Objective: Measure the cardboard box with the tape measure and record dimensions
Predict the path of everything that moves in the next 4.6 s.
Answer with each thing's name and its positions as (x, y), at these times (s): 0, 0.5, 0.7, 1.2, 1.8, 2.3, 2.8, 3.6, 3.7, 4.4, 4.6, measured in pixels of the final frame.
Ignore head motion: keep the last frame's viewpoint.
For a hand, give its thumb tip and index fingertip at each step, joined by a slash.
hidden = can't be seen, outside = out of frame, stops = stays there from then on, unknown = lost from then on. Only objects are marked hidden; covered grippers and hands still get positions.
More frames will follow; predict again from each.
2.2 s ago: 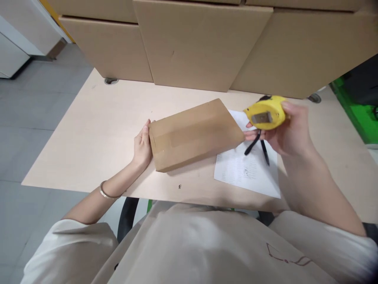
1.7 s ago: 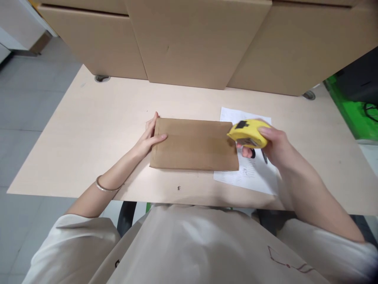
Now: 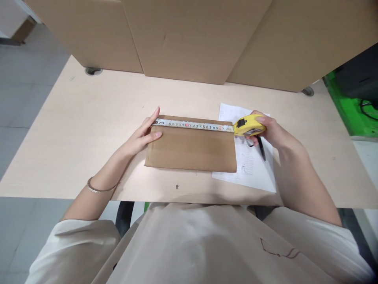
yellow tape measure: (249, 125) (194, 121) (170, 131) (186, 131) stops
black pen: (261, 147) (261, 147) (261, 147) (261, 147) (267, 135) (279, 175) (278, 173) (279, 173) (279, 174) (282, 174) (282, 174)
right hand: (249, 118)/(249, 125) (190, 127)/(190, 113) (169, 147)/(163, 121) (206, 142)/(206, 120) (258, 141)/(260, 151) (237, 171)/(248, 172) (237, 169)/(249, 176) (237, 169)/(250, 176) stops

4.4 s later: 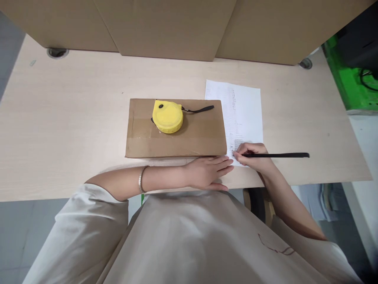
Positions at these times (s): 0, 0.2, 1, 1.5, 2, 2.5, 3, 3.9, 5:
black pen: (273, 155) (274, 155) (276, 155) (276, 157) (276, 156) (276, 155) (278, 156) (281, 156) (239, 122)
right hand: (229, 153)/(244, 160) (229, 153)/(245, 161) (232, 154)/(246, 160) (232, 153)/(246, 160) (232, 154)/(246, 161) (232, 154)/(247, 161) (233, 154)/(248, 161) (234, 153)/(249, 160) (236, 132)/(245, 143)

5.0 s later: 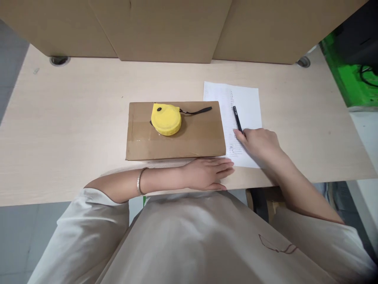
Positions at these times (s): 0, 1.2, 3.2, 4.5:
small brown cardboard box: (175, 131) (179, 130) (181, 132) (163, 129)
yellow tape measure: (167, 119) (236, 106) (198, 46) (163, 16)
black pen: (238, 122) (230, 128) stops
left hand: (226, 191)/(233, 171) (134, 112)/(139, 110) (165, 84)/(164, 51) (144, 87)/(134, 44)
right hand: (235, 132)/(245, 143) (227, 99)/(228, 113) (185, 18)/(202, 56) outside/(156, 30)

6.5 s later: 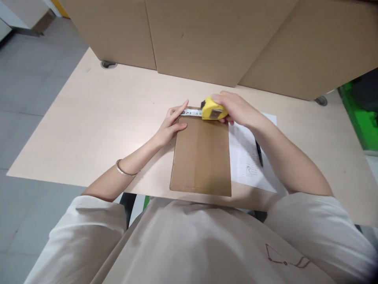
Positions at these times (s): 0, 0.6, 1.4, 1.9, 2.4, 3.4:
small brown cardboard box: (201, 151) (200, 150) (200, 153) (201, 147) (203, 127) (202, 145)
yellow tape measure: (214, 109) (242, 113) (187, 107) (217, 98) (271, 121) (166, 103)
left hand: (187, 127)/(189, 101) (185, 127)/(188, 102) (186, 122)/(186, 106) (171, 197)/(172, 144) (152, 95)/(176, 102) (174, 120)/(170, 99)
right hand: (206, 95)/(215, 107) (241, 101)/(240, 113) (176, 101)/(195, 113) (212, 86)/(216, 100) (283, 108)/(267, 115) (145, 89)/(166, 99)

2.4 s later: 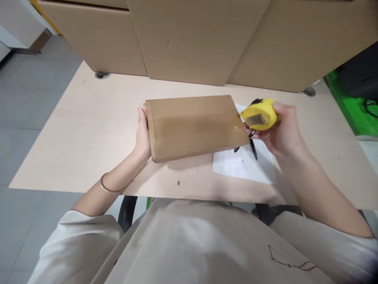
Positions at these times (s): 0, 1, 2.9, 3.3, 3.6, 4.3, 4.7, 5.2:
small brown cardboard box: (196, 127) (198, 144) (197, 138) (197, 138) (194, 135) stops
yellow tape measure: (259, 115) (158, 106) (197, 107) (184, 111) (204, 120) (200, 119) stops
black pen: (253, 148) (253, 148) (253, 148) (253, 148) (256, 144) (261, 137) (281, 170) (282, 172)
left hand: (143, 100)/(167, 105) (167, 122)/(162, 102) (165, 132)/(157, 96) (163, 136)/(155, 95) (158, 128)/(149, 92) (239, 206)/(246, 182) (233, 209)/(244, 180) (230, 202)/(245, 181)
right hand: (266, 101)/(253, 110) (136, 95)/(157, 103) (189, 95)/(199, 105) (175, 122)/(178, 104) (200, 134)/(202, 109) (251, 147)/(257, 156) (242, 167)/(254, 169) (241, 167)/(256, 175)

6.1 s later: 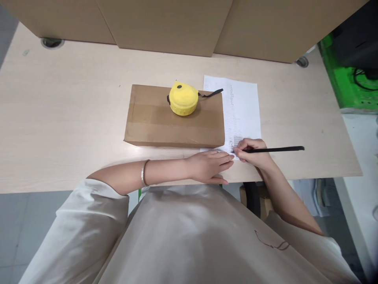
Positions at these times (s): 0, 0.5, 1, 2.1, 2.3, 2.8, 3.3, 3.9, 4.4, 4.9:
black pen: (270, 150) (272, 150) (273, 150) (276, 150) (276, 150) (278, 151) (277, 151) (278, 152) stops

